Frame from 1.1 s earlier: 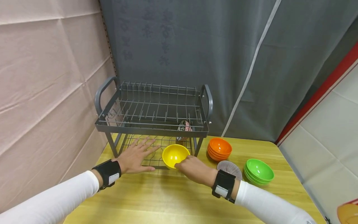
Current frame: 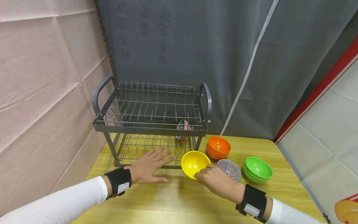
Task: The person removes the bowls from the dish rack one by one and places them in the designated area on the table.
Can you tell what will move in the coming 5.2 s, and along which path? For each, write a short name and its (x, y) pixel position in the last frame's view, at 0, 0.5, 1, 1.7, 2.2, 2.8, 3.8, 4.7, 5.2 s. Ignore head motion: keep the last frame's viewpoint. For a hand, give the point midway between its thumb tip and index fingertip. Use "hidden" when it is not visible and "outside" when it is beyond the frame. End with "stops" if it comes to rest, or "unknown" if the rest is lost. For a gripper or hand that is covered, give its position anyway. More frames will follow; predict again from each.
yellow plastic bowl: (195, 164) (211, 166) (228, 167) (244, 171) (258, 177) (259, 188) (258, 194) stops
left hand: (172, 170) (182, 176) (193, 180) unknown
right hand: (202, 184) (215, 185) (230, 186) (245, 193) (257, 198) (260, 208) (256, 215) (256, 216) (252, 213)

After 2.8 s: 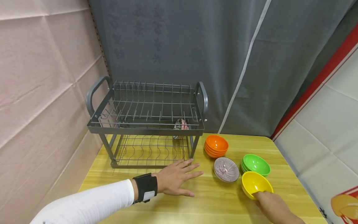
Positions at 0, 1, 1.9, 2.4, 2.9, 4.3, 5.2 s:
right hand: (258, 204) (254, 211) (254, 212) (250, 210) (248, 196) (211, 173) (191, 177)

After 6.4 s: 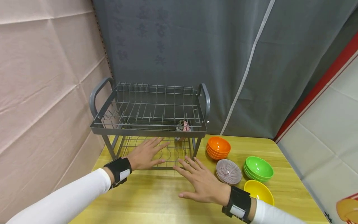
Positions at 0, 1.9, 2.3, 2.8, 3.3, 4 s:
left hand: (168, 152) (187, 137) (185, 139) stops

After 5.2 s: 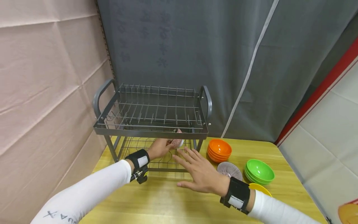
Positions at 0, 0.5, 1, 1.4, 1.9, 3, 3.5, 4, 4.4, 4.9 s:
black-and-white floral bowl with pink outside: (177, 139) (174, 144) (169, 145) (165, 145) (164, 146) (168, 147) (169, 147) (172, 148) (173, 149) (176, 155)
left hand: (176, 144) (174, 156) (171, 154) (167, 157) (164, 159) (157, 162) (164, 161) (168, 160) unknown
right hand: (176, 171) (174, 165) (170, 161) (167, 160) (166, 158) (171, 165) (172, 164) (175, 165) (176, 166) (180, 174)

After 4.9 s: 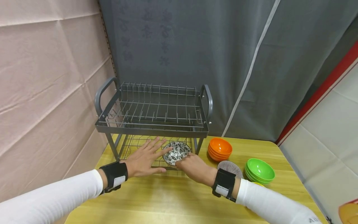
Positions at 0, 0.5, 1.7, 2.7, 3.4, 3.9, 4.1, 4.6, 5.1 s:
black-and-white floral bowl with pink outside: (177, 153) (180, 160) (192, 167) (201, 167) (209, 165) (215, 164) (218, 165) (222, 165) (229, 166)
left hand: (169, 160) (173, 163) (177, 168) (184, 169) (188, 171) (194, 172) (195, 172) (201, 176) (206, 179)
right hand: (181, 172) (185, 180) (198, 187) (206, 188) (212, 187) (217, 184) (219, 184) (223, 184) (231, 185)

